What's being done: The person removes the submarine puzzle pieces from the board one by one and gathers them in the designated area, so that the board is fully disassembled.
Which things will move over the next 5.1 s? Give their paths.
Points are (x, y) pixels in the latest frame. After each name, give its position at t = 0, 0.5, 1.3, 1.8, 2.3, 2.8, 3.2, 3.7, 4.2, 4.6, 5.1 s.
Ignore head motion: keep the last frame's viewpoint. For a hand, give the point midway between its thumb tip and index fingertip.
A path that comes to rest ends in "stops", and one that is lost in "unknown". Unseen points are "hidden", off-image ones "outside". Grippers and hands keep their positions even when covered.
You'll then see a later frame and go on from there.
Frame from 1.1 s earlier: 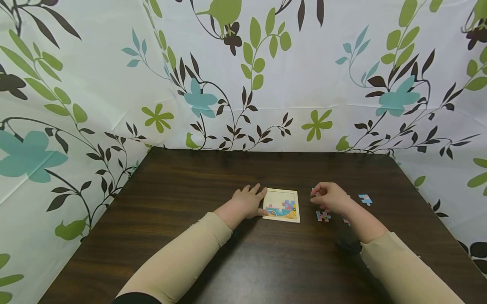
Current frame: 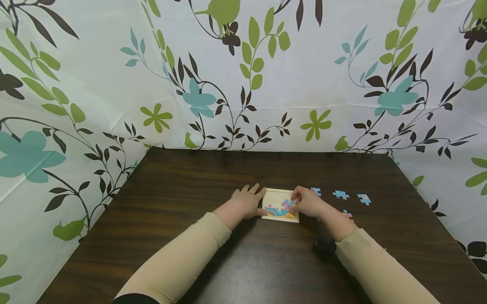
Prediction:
pink, blue and yellow edge puzzle piece: (288, 204) (288, 204) (288, 204) (288, 204) (288, 204) (292, 202) (315, 200) (356, 209) (373, 221) stops
right hand: (290, 208) (292, 207) (289, 207) (290, 205) (291, 204) (295, 202) (318, 199) (361, 207) (379, 218) (380, 219) (372, 214)

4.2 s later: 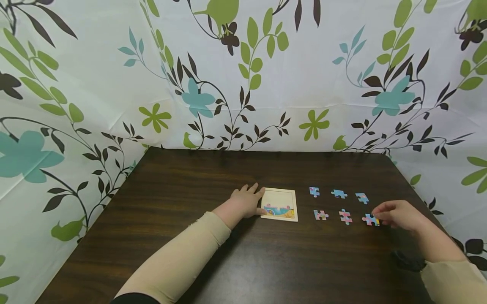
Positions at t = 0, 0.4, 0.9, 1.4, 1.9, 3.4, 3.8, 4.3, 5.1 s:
right hand: (377, 217) (377, 218) (370, 213) (330, 203) (291, 206) (269, 212) stops

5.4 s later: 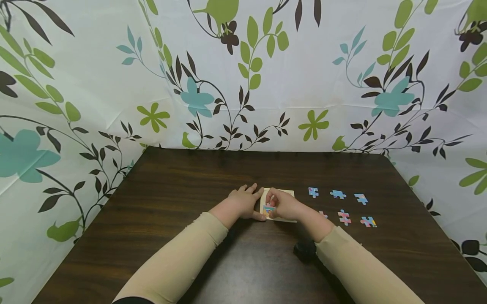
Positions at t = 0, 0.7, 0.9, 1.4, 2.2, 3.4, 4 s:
orange and blue corner puzzle piece: (269, 209) (271, 209) (268, 210) (269, 209) (298, 211) (326, 237) (325, 239)
right hand: (268, 213) (268, 209) (268, 210) (268, 209) (298, 211) (324, 238) (324, 237)

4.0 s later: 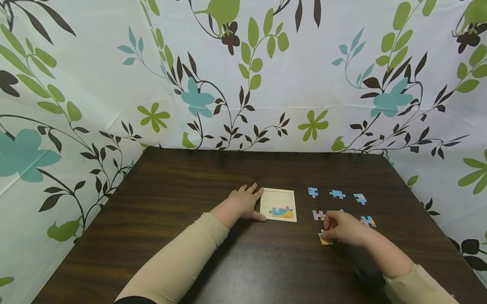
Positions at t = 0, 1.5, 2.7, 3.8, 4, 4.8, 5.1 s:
teal edge puzzle piece: (278, 212) (277, 212) (278, 212) (289, 212) (306, 215) (353, 241) (354, 243)
right hand: (324, 236) (279, 216) (282, 212) (295, 212) (311, 214) (359, 240) (360, 242)

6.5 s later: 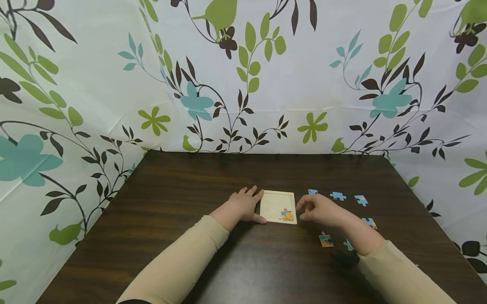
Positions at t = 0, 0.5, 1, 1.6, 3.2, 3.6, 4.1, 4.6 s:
yellow corner puzzle piece: (287, 215) (287, 215) (286, 216) (285, 216) (378, 244) (384, 251) stops
right hand: (299, 217) (287, 218) (285, 218) (285, 219) (382, 242) (388, 249) (386, 247) unknown

